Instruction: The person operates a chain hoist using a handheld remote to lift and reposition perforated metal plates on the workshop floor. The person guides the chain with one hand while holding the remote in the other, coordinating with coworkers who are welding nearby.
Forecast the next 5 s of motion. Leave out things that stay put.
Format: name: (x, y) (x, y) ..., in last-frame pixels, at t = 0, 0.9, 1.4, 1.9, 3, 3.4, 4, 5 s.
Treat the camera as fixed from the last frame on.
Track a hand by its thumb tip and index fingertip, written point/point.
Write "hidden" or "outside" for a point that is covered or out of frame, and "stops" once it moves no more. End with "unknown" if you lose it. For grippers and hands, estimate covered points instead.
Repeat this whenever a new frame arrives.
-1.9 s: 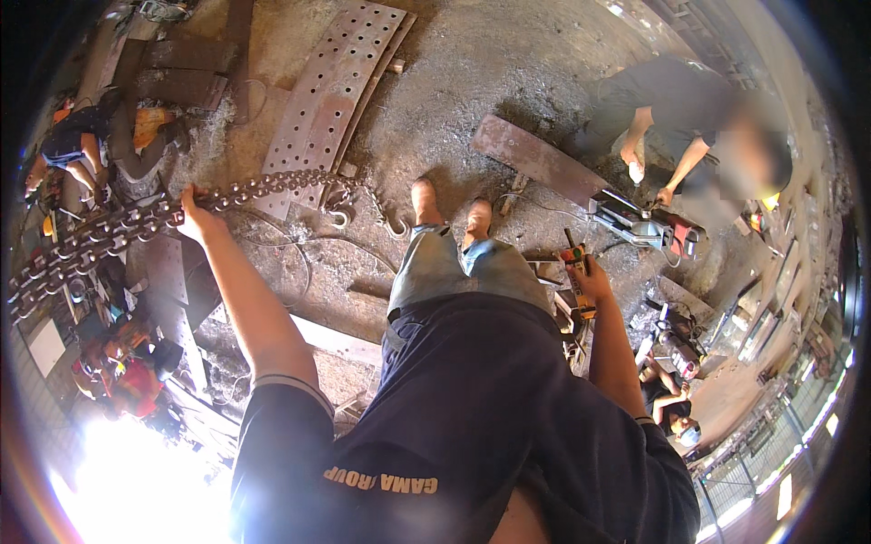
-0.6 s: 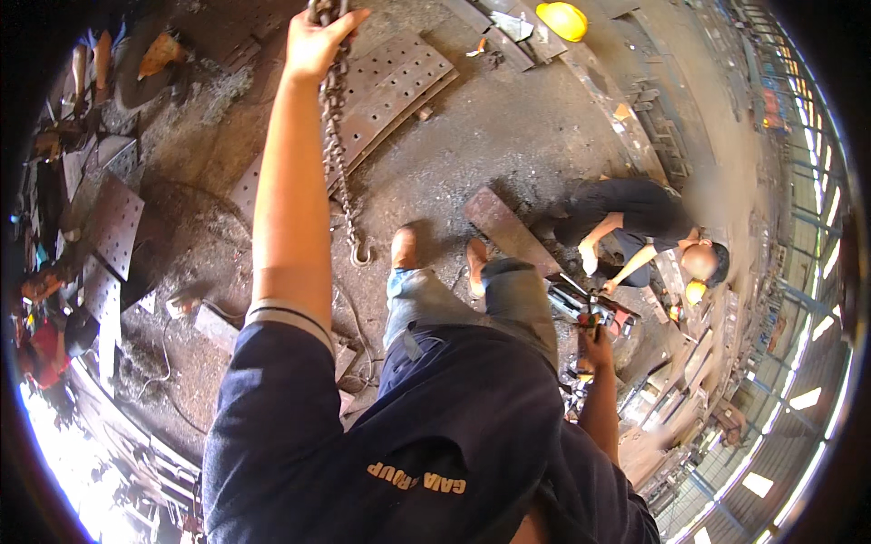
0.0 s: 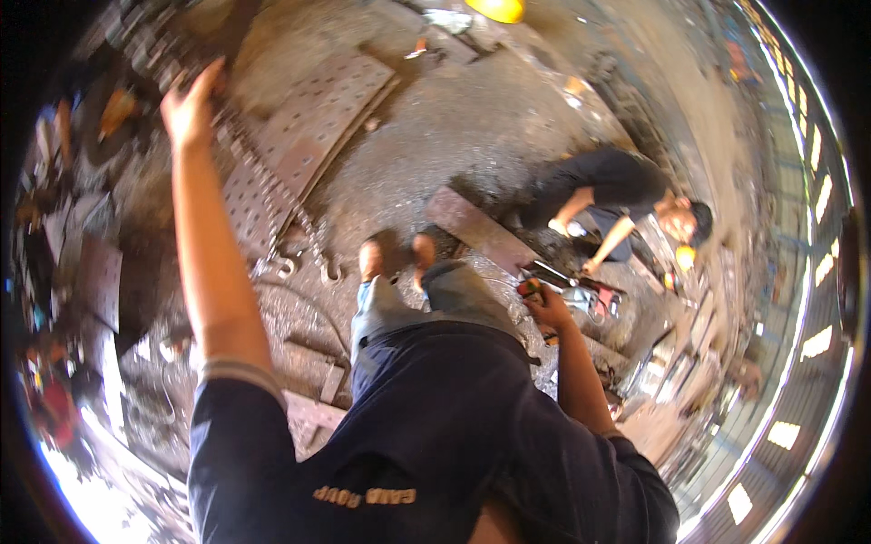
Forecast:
steel hoist chain sling with hooks: (211, 102) (192, 248) (120, 327) (127, 352) (297, 108) (308, 139) (410, 108) (377, 103)
orange handheld hoist remote: (539, 306) (529, 242) (488, 228) (468, 235) (393, 80) (336, 54) (362, 103) (411, 19)
left hand: (216, 67)/(214, 69) (159, 217)/(168, 227) (180, 305)/(168, 304) (215, 329)/(204, 324) (329, 132)/(315, 134) (350, 150)/(325, 156) (436, 115)/(411, 125) (343, 83)/(339, 91)
right hand: (524, 303)/(534, 288) (524, 245)/(527, 246) (484, 245)/(491, 222) (462, 246)/(469, 224) (379, 96)/(371, 84) (324, 93)/(303, 87) (374, 109)/(352, 114) (412, 27)/(398, 23)

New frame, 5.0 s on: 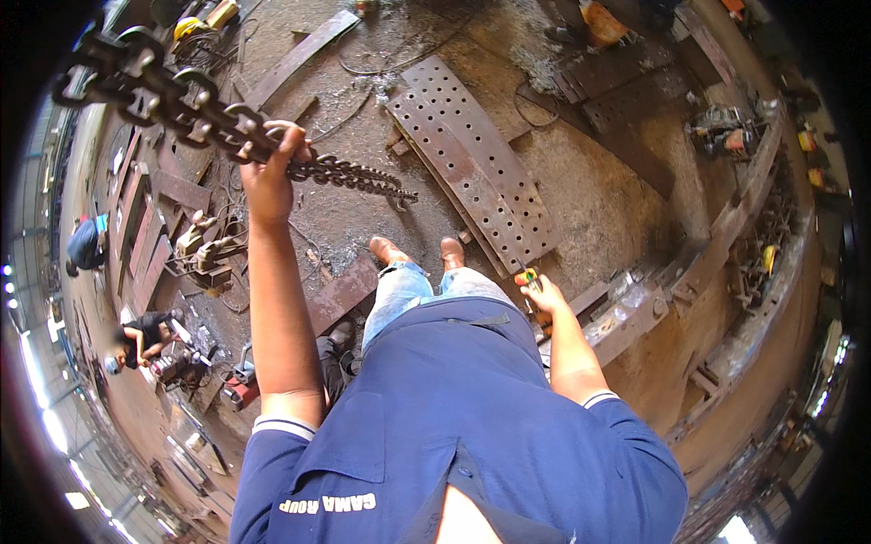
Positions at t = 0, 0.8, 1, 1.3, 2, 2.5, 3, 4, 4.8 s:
steel hoist chain sling with hooks: (265, 150) (235, 234) (292, 310) (329, 333) (340, 351) (305, 293) (285, 133) (315, 71) (209, 120)
orange handheld hoist remote: (535, 295) (574, 323) (570, 327) (572, 328) (577, 354) (587, 349) (609, 314) (663, 226) (572, 71)
left hand: (295, 132)/(296, 130) (250, 219)/(255, 212) (268, 252)/(272, 248) (362, 363)/(357, 335) (365, 359)/(367, 334) (305, 271)/(309, 251) (254, 102)/(253, 91) (278, 52)/(281, 49) (160, 124)/(169, 129)
right hand: (521, 291)/(537, 282) (560, 324)/(578, 308) (555, 328)/(573, 313) (557, 330)/(577, 315) (563, 353)/(581, 343) (576, 346)/(594, 336) (604, 315)/(610, 309) (651, 220)/(659, 217) (563, 73)/(570, 67)

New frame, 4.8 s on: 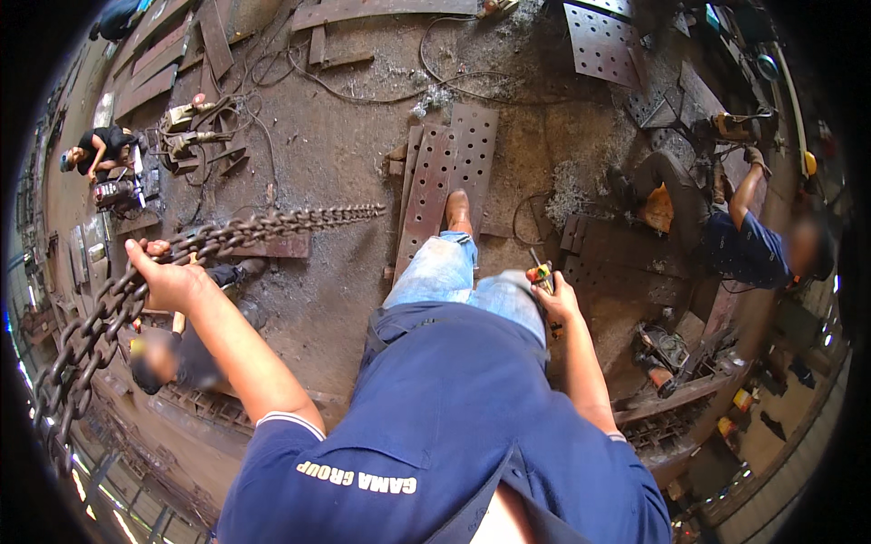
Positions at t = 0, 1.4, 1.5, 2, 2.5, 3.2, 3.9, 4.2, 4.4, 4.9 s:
steel hoist chain sling with hooks: (177, 252) (162, 339) (159, 339) (156, 353) (150, 314) (195, 283) (201, 293) (202, 309) (194, 293) (178, 299)
orange handheld hoist remote: (546, 288) (568, 215) (562, 207) (543, 146) (505, 73) (561, 94) (541, 98) (542, 109) (520, 106) (540, 185)
left hand: (133, 243)/(142, 248) (133, 330)/(133, 337) (133, 328)/(137, 334) (142, 334)/(146, 333) (139, 282)/(149, 282) (148, 292)/(161, 301) (152, 311)/(168, 316) (163, 317)/(178, 320) (153, 298)/(164, 303) (142, 291)/(149, 295)
right hand: (535, 287)/(552, 280) (550, 213)/(569, 203) (547, 207)/(564, 199) (527, 156)/(533, 134) (482, 79)/(479, 69) (543, 93)/(548, 80) (525, 98)/(533, 86) (524, 112)/(532, 98) (502, 110)/(509, 93) (522, 190)/(533, 166)

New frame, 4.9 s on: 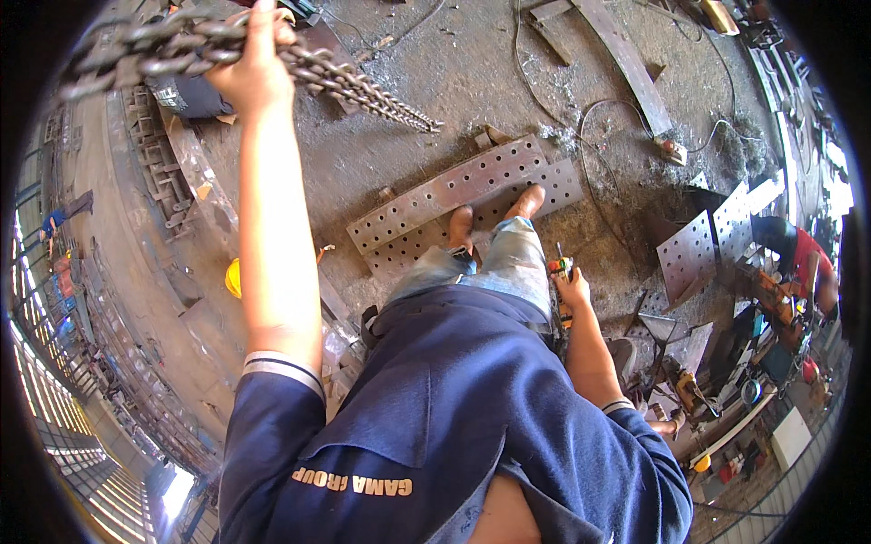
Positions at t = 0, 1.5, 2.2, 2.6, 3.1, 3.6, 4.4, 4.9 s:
steel hoist chain sling with hooks: (279, 57) hidden hidden hidden outside outside outside outside
orange handheld hoist remote: (563, 286) (618, 228) (673, 236) (544, 267) (552, 273) (573, 282) (571, 280) (565, 269)
right hand: (552, 275)/(573, 270) (646, 214)/(648, 195) (691, 230)/(695, 206) (544, 255)/(562, 238) (548, 262)/(567, 249) (571, 275)/(587, 280) (556, 283)/(581, 269) (551, 275)/(574, 249)

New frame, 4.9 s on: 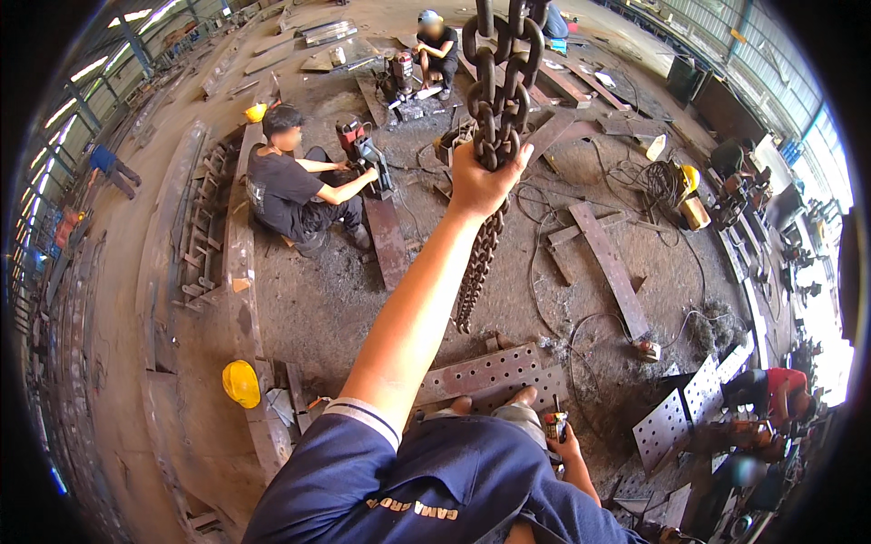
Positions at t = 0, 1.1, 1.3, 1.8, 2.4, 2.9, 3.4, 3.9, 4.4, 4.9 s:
steel hoist chain sling with hooks: (495, 150) (563, 213) (584, 213) (618, 224) (668, 196) (685, 184) (718, 201) (728, 222) (721, 220) (719, 208)
orange handheld hoist remote: (557, 437) (557, 442) (557, 446) (555, 449) (574, 424) (605, 403) (591, 444) (600, 438) stops
left hand: (527, 149)/(515, 163) (602, 222)/(590, 217) (620, 220)/(607, 225) (644, 233)/(638, 221) (687, 207)/(681, 189) (699, 191)/(693, 191) (729, 205)/(723, 206) (739, 226)/(733, 226) (732, 226)/(727, 227) (729, 214)/(723, 213)
right hand: (545, 440)/(565, 421) (547, 439)/(563, 422) (548, 451)/(564, 436) (545, 455)/(565, 437) (567, 430)/(582, 413) (598, 410)/(612, 394) (583, 450)/(598, 440) (591, 447)/(607, 435) (591, 432)/(608, 420) (592, 440)/(607, 428)

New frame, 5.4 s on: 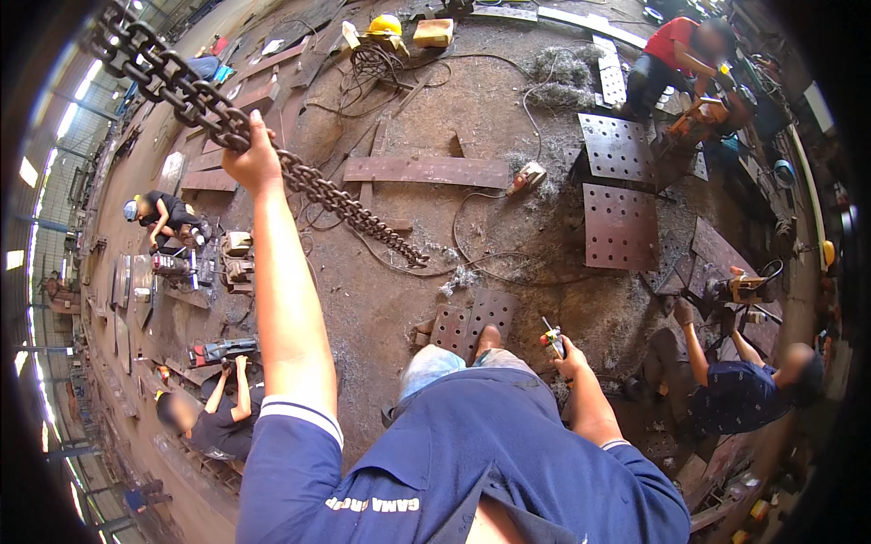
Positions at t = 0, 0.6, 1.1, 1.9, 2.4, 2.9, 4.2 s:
steel hoist chain sling with hooks: (245, 140) (268, 69) (332, 9) outside outside outside (215, 23)
orange handheld hoist remote: (555, 347) (562, 342) (569, 277) (505, 83) (515, 86) (460, 67) (366, 42)
left hand: (256, 113)/(260, 124) (282, 52)/(284, 61) outside/(341, 0) outside outside outside (211, 19)/(212, 21)
right hand: (552, 363)/(561, 335) (557, 355)/(570, 329) (557, 274)/(573, 274) (499, 78)/(503, 79) (508, 83)/(519, 86) (454, 67)/(466, 68) (359, 44)/(370, 43)

